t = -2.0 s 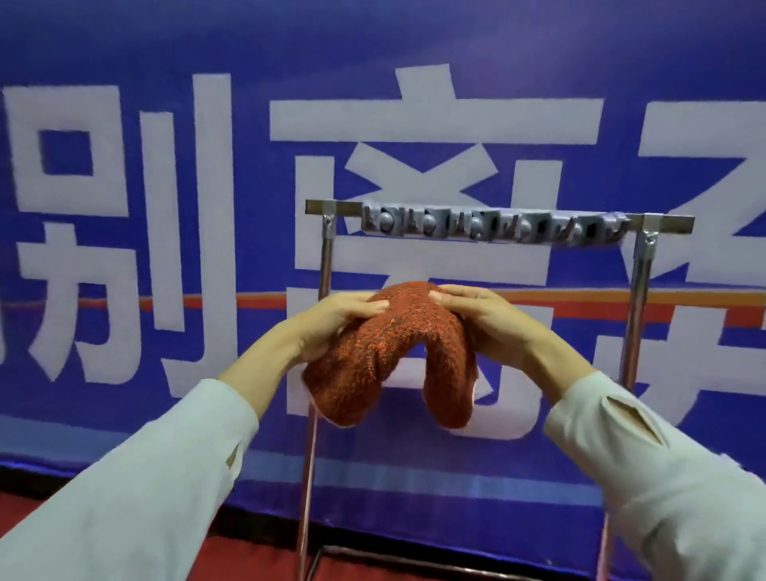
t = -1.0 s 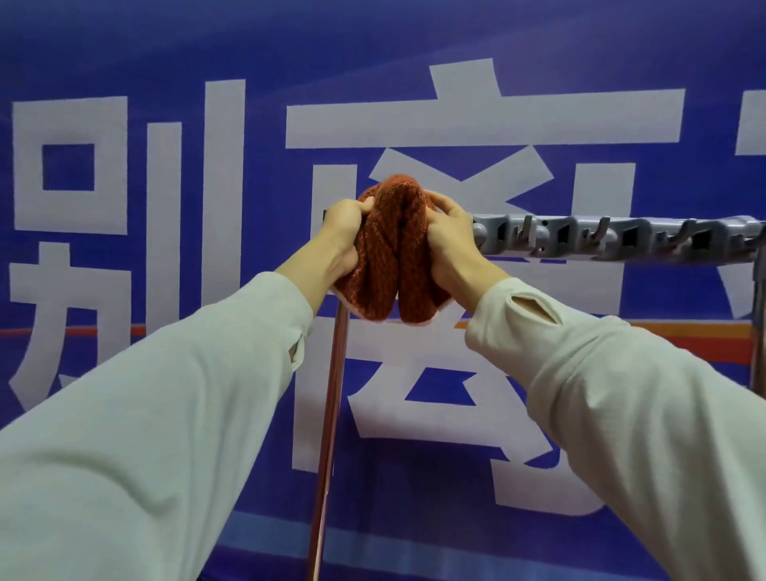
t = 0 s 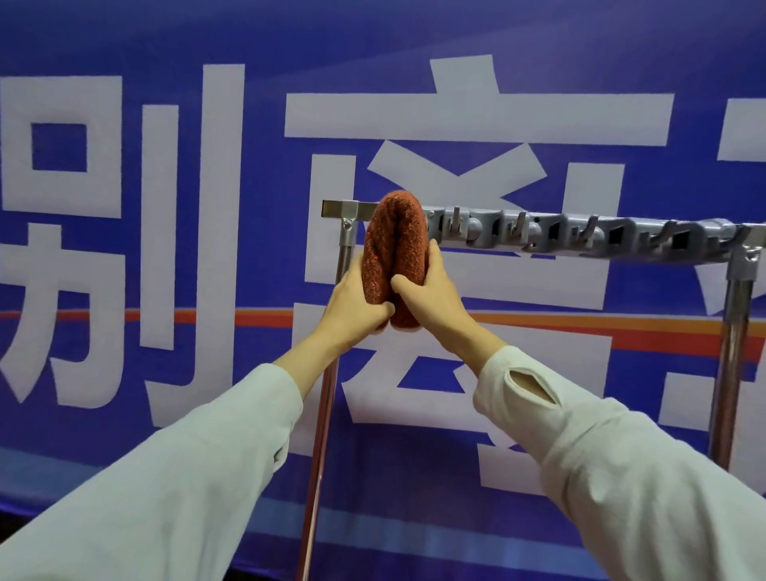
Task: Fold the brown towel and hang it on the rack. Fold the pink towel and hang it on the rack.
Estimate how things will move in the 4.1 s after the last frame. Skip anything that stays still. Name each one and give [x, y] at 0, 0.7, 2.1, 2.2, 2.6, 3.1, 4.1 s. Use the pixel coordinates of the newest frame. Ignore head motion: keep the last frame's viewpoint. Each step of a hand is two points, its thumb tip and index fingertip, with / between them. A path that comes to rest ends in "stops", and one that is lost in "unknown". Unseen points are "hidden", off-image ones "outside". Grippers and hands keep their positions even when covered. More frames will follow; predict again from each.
brown towel: [396, 249] [400, 252] [451, 334] stops
left hand: [392, 301]/[382, 249] [388, 334]/[389, 281] outside outside outside outside outside
right hand: [392, 280]/[408, 240] [399, 333]/[406, 277] outside outside outside outside outside

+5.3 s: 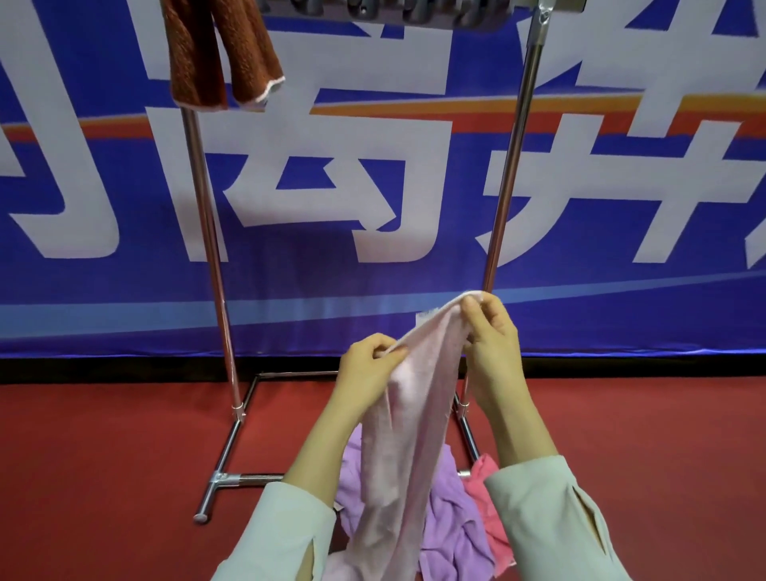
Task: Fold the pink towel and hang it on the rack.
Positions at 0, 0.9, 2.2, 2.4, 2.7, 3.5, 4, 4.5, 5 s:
pale pink towel: [407, 437] [389, 441] [369, 410] [364, 412] [381, 421] [386, 424] [383, 415] [390, 421] [402, 432]
left hand: [404, 350]/[403, 357] [402, 326]/[405, 333] [393, 318]/[399, 328] [399, 317]/[400, 328] [399, 356]/[378, 380] [410, 337]/[400, 358] [396, 313]/[400, 322] [398, 340]/[396, 358] [410, 327]/[415, 334]
right hand: [462, 297]/[457, 303] [428, 360]/[425, 339] [417, 325]/[417, 327] [399, 334]/[399, 342] [465, 293]/[456, 306] [432, 305]/[427, 310] [403, 331]/[416, 321] [460, 302]/[459, 311] [396, 352]/[403, 345]

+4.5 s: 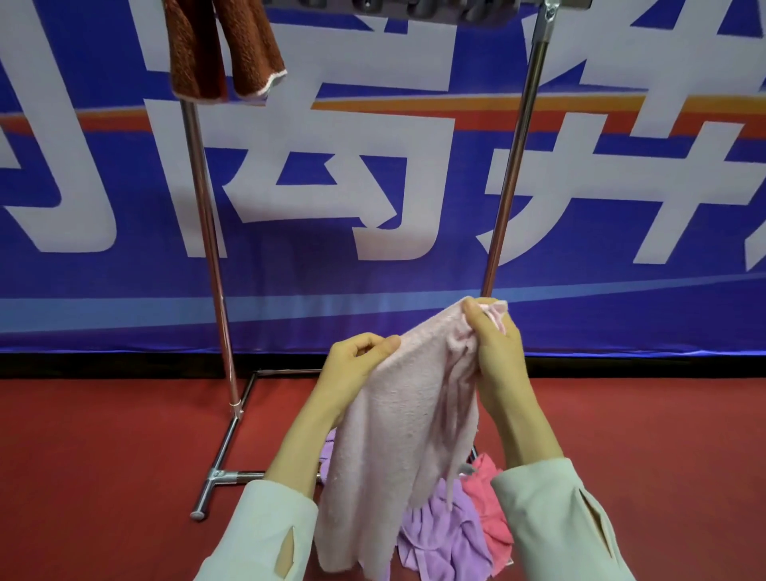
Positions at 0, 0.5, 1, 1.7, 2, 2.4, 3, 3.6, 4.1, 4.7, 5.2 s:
pale pink towel: [401, 425] [410, 437] [414, 412] [415, 430] [437, 400] [423, 430] [437, 403] [414, 417] [418, 435] [387, 444] [404, 458]
left hand: [399, 339]/[397, 357] [412, 326]/[417, 333] [403, 339]/[397, 357] [411, 337]/[405, 343] [406, 323]/[406, 335] [421, 320]/[424, 328] [418, 329]/[420, 329] [409, 323]/[421, 324] [414, 331]/[413, 327] [399, 322]/[403, 330] [412, 334]/[426, 340]
right hand: [463, 301]/[462, 310] [398, 351]/[405, 344] [485, 302]/[486, 317] [446, 321]/[451, 335] [474, 308]/[478, 326] [426, 321]/[442, 338] [460, 312]/[469, 318] [430, 326]/[429, 306] [440, 324]/[455, 341] [419, 341]/[409, 332] [416, 342]/[426, 347]

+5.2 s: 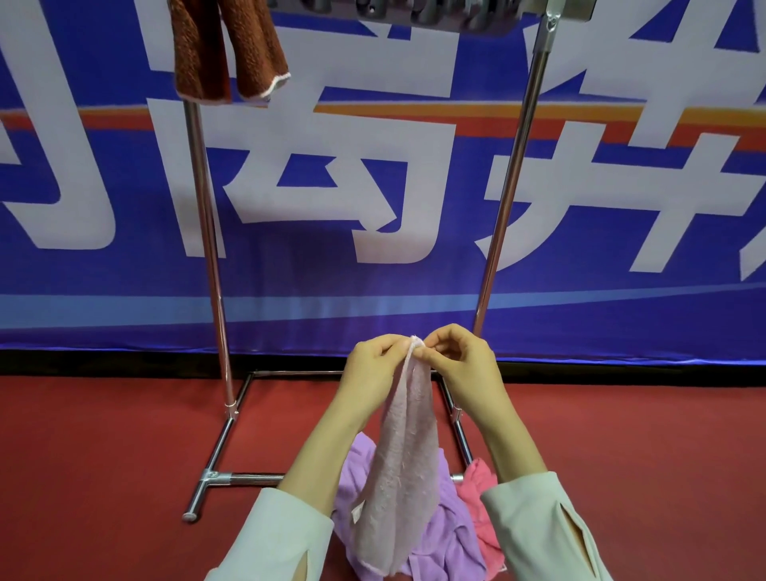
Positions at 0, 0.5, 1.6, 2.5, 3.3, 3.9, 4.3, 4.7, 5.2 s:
pale pink towel: [400, 461] [406, 465] [372, 430] [394, 411] [406, 445] [407, 460] [392, 441] [400, 466] [367, 413]
left hand: [410, 338]/[424, 344] [412, 333]/[427, 337] [288, 313]/[299, 311] [281, 327]/[290, 326] [328, 331]/[334, 347] [406, 344]/[410, 361] [408, 341]/[419, 349] [420, 361]/[426, 352] [367, 321]/[380, 316]
right hand: [414, 346]/[424, 351] [413, 343]/[423, 352] [507, 420]/[505, 431] [535, 359]/[530, 358] [507, 353]/[508, 351] [424, 363]/[411, 357] [412, 353]/[420, 356] [413, 347]/[425, 355] [412, 414]/[431, 419]

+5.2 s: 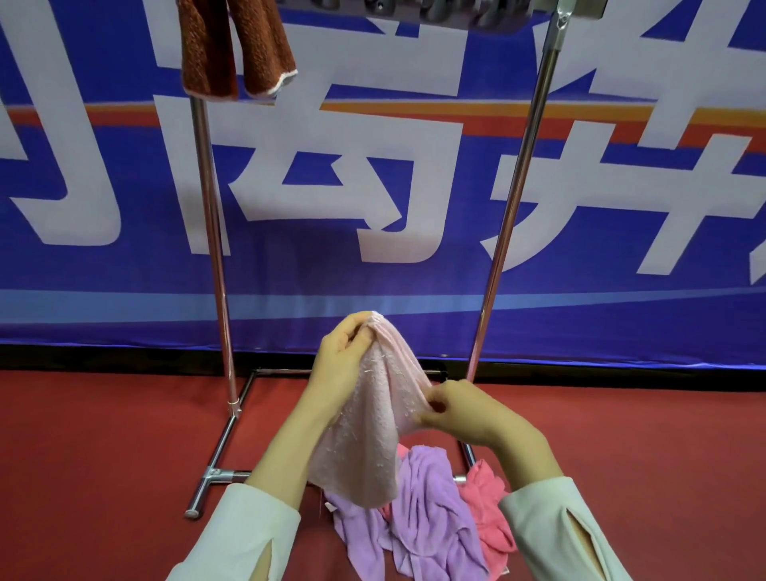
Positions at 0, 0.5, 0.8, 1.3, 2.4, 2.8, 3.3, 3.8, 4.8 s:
pale pink towel: [371, 413] [381, 429] [391, 415] [400, 434] [381, 459] [397, 443] [413, 438] [424, 441] [423, 414]
left hand: [372, 321]/[385, 316] [341, 327]/[354, 323] [343, 331]/[331, 324] [384, 331]/[369, 318] [402, 354]/[405, 345] [410, 349]/[407, 343] [416, 350]/[409, 342] [426, 363]/[411, 332] [434, 418]/[437, 383]
right hand: [417, 415]/[436, 420] [443, 362]/[461, 366] [453, 357]/[478, 355] [450, 354]/[444, 356] [403, 360]/[406, 356] [404, 356]/[407, 350] [424, 338]/[436, 342] [425, 341]/[457, 348] [453, 323]/[439, 321]

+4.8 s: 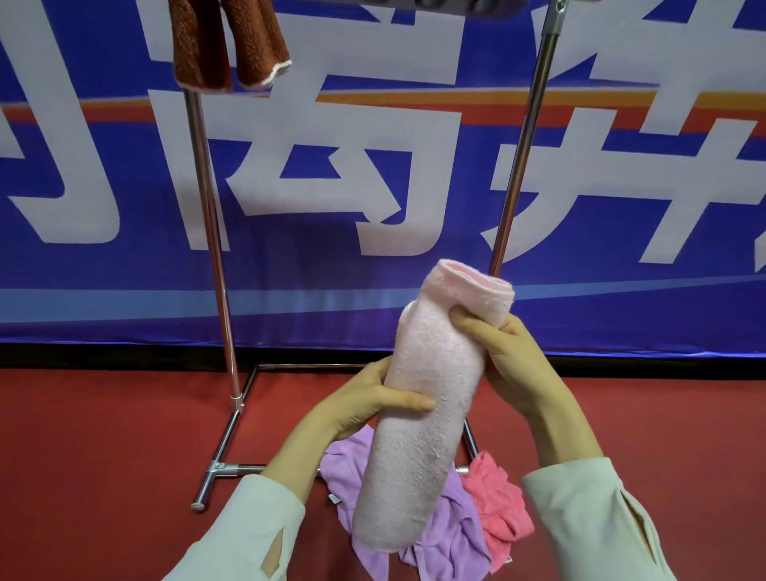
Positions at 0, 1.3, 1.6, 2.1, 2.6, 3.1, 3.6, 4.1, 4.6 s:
pale pink towel: [423, 405] [400, 386] [406, 391] [426, 375] [416, 386] [403, 384] [393, 381] [414, 371] [420, 375]
left hand: [433, 409]/[436, 374] [407, 351]/[386, 309] [411, 353]/[383, 306] [362, 290]/[372, 303] [417, 365]/[427, 370] [396, 347]/[412, 367] [398, 371]/[400, 370] [405, 387]/[406, 329] [409, 395]/[416, 348]
right hand: [451, 314]/[437, 311] [415, 376]/[429, 332] [412, 368]/[432, 335] [440, 326]/[435, 316] [436, 320]/[459, 328] [405, 364]/[437, 338] [393, 380]/[420, 337] [446, 317]/[447, 315] [448, 330]/[445, 306]

